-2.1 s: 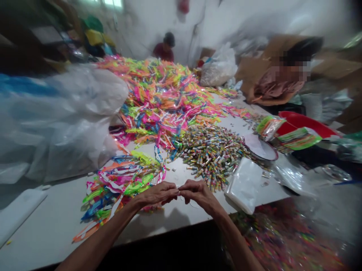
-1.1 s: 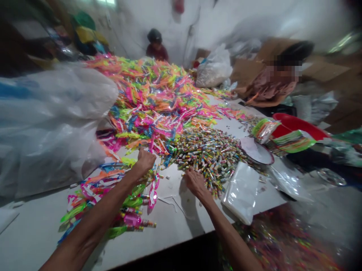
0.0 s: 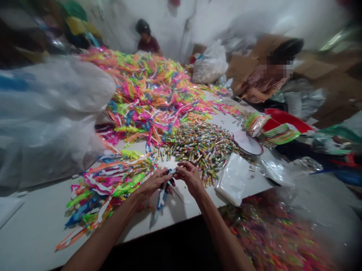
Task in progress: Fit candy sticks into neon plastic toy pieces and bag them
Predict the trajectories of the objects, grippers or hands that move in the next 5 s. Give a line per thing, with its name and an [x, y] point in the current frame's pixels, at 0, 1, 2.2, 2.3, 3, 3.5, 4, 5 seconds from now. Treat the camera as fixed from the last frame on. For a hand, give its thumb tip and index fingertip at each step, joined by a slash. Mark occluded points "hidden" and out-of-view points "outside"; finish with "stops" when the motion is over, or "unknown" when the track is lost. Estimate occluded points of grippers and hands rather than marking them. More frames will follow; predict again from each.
candy stick: [176, 171] [174, 178] hidden hidden hidden hidden hidden hidden
orange plastic toy piece: hidden hidden hidden hidden [161, 156] [167, 177] [165, 181] hidden
candy stick: hidden hidden hidden hidden [179, 158] [177, 174] [175, 179] hidden
left hand: [174, 176]/[175, 177] [167, 183]/[168, 188] [159, 138]/[161, 139] [160, 138]/[161, 140] [167, 159]/[166, 164] [167, 180]/[169, 178] [166, 184]/[171, 175] [141, 174]/[139, 175]
right hand: [179, 166]/[180, 164] [174, 170]/[175, 174] [171, 159]/[170, 155] [171, 161]/[170, 156] [179, 159]/[178, 162] [175, 174]/[174, 175] [172, 181]/[172, 182] [156, 172]/[155, 169]

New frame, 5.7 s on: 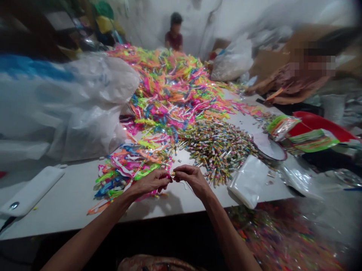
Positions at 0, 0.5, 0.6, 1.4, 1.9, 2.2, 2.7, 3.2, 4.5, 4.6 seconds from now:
pink plastic toy piece: hidden hidden hidden hidden [166, 129] [171, 171] [173, 193] [169, 192] hidden hidden
candy stick: hidden hidden hidden hidden hidden [199, 158] [187, 173] [187, 183] hidden hidden
right hand: [177, 173]/[174, 172] [176, 177]/[174, 179] [175, 178]/[174, 181] [196, 161]/[195, 158] [201, 159]/[201, 157] [205, 157]/[201, 160] [188, 167]/[190, 164] [190, 177]/[187, 180] [192, 159]/[192, 158] [195, 154]/[197, 153]

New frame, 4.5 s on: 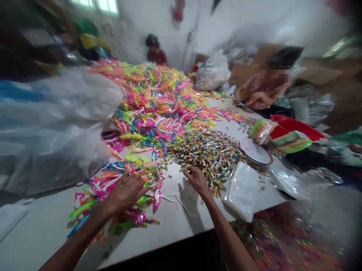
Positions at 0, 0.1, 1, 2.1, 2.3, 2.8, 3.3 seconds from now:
orange plastic toy piece: hidden hidden [154, 149] [160, 211] [157, 214] [145, 238] [129, 227]
candy stick: hidden hidden [184, 170] [173, 204] [169, 206] [159, 230] [152, 219]
left hand: [149, 185]/[144, 187] [144, 169]/[141, 168] [154, 151]/[156, 151] [170, 208]/[171, 211] [168, 211]/[167, 219] [160, 236]/[159, 242] [123, 235]/[127, 210]
right hand: [182, 173]/[183, 172] [185, 167]/[187, 166] [184, 170]/[184, 170] [176, 204]/[173, 200] [174, 210]/[171, 206] [163, 233]/[159, 235] [155, 219]/[154, 223]

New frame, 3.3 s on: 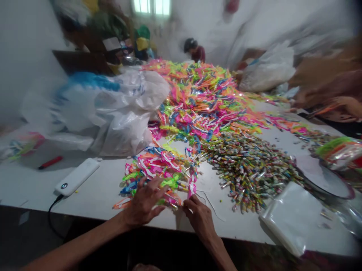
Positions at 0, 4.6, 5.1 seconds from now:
right hand: [186, 206]/[184, 209] [130, 211]/[135, 193] [130, 213]/[135, 196]

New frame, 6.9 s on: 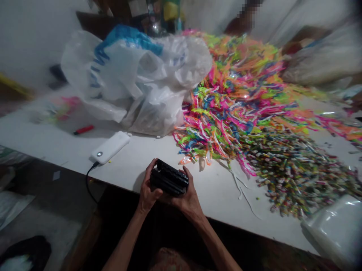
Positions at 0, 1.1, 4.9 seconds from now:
stack of black plastic grids: [169, 178] [167, 165] [150, 143]
left hand: [160, 192]/[153, 161] [152, 192]/[143, 173] unknown
right hand: [165, 197]/[183, 167] [171, 168]/[175, 161] [147, 192]/[150, 175]

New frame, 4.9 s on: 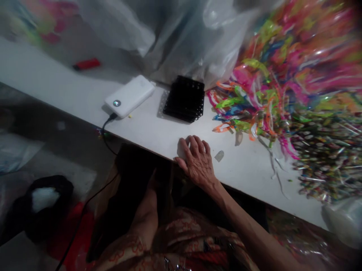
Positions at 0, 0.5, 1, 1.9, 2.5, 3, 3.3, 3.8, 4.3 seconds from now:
stack of black plastic grids: hidden hidden [190, 178] [218, 143] [219, 149] [216, 146] [210, 142] [198, 140] [192, 140]
right hand: [176, 157]/[181, 139] [178, 157]/[182, 139] [206, 219]/[232, 146] [219, 163]/[239, 125] [219, 173]/[238, 131] [229, 172]/[229, 134] [224, 161]/[224, 126] [214, 163]/[214, 122] [207, 164]/[206, 123]

